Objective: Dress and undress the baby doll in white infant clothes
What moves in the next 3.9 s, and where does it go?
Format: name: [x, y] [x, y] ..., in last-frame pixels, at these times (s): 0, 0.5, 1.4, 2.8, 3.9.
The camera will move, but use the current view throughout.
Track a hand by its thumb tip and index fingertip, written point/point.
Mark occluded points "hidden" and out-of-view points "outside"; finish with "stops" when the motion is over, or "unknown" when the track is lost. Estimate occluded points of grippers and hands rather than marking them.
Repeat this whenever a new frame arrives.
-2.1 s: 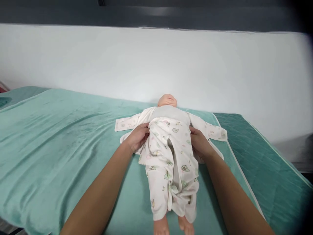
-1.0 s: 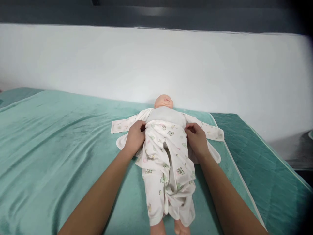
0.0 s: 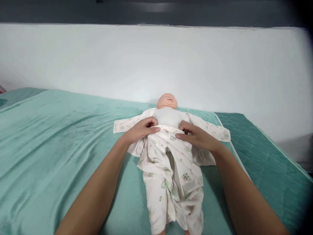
baby doll: [167, 110] [167, 110] [167, 110] [167, 110] [166, 101]
white printed baby pants: [171, 170] [169, 163] [171, 157] [172, 162] [174, 160]
left hand: [160, 128]/[155, 129] [158, 117]/[155, 119] [154, 116]/[153, 119] [150, 130]/[153, 126] [159, 128]/[160, 123]
right hand: [177, 134]/[184, 136] [176, 118]/[180, 125] [180, 117]/[183, 125] [181, 131]/[176, 126] unknown

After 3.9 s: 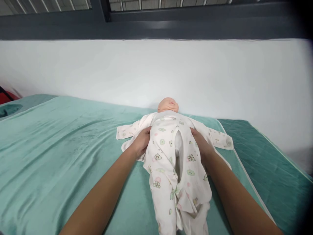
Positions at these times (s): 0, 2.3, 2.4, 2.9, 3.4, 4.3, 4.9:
white printed baby pants: [176, 168] [170, 167] [171, 167] [171, 165] [170, 165] [171, 161] [169, 162]

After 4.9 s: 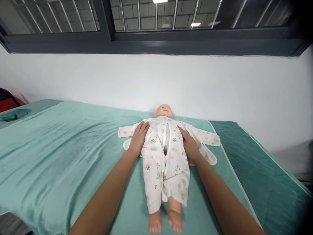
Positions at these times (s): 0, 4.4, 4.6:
right hand: [179, 136]/[176, 126] [175, 134]/[172, 131] [176, 134]/[172, 129]

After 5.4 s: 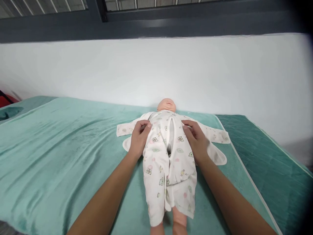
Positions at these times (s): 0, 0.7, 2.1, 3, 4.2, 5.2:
white printed baby pants: [169, 159] [169, 161] [169, 166] [166, 166] [168, 176] [170, 172]
left hand: [150, 125]/[150, 125] [152, 129]/[150, 133] outside/[151, 233] outside/[147, 224] outside outside
right hand: [186, 127]/[184, 123] [175, 133]/[181, 139] [164, 224]/[164, 213] [163, 220]/[157, 217] outside outside

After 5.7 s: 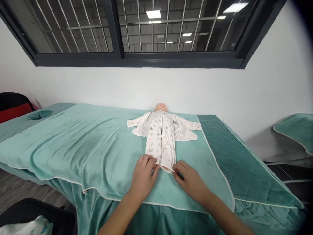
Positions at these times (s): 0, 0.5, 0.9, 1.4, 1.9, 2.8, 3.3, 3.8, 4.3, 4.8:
left hand: [158, 166]/[158, 162] [147, 157]/[148, 160] [146, 141]/[147, 134] [154, 138]/[156, 130] [153, 136]/[154, 131] [148, 136]/[147, 140] [148, 138]/[148, 140] [146, 137]/[145, 140] [140, 134]/[141, 134] [135, 132]/[134, 131]
right hand: [176, 172]/[176, 175] [171, 167]/[164, 165] [174, 151]/[170, 152] [171, 143]/[166, 136] [168, 140]/[164, 139] [167, 141]/[166, 139] [171, 142]/[171, 144] [173, 142]/[172, 144] [173, 143]/[173, 146] [186, 137]/[184, 137]

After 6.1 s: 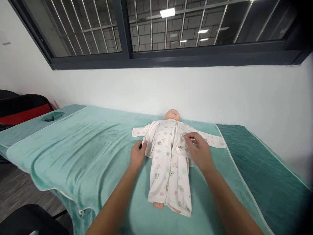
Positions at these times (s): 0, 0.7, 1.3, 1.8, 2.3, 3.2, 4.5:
white printed baby shirt: [181, 138] [170, 138] [172, 139] stops
left hand: [146, 140]/[144, 148] [157, 122]/[160, 123] [170, 118]/[172, 117] [170, 115]/[170, 117] [172, 117]/[173, 118] [171, 120]/[173, 119] [169, 119]/[174, 119]
right hand: [186, 137]/[185, 139] [179, 123]/[178, 124] [178, 120]/[176, 117] [175, 120]/[173, 117] [174, 122]/[173, 119] [176, 122]/[174, 122] [176, 122]/[172, 120]

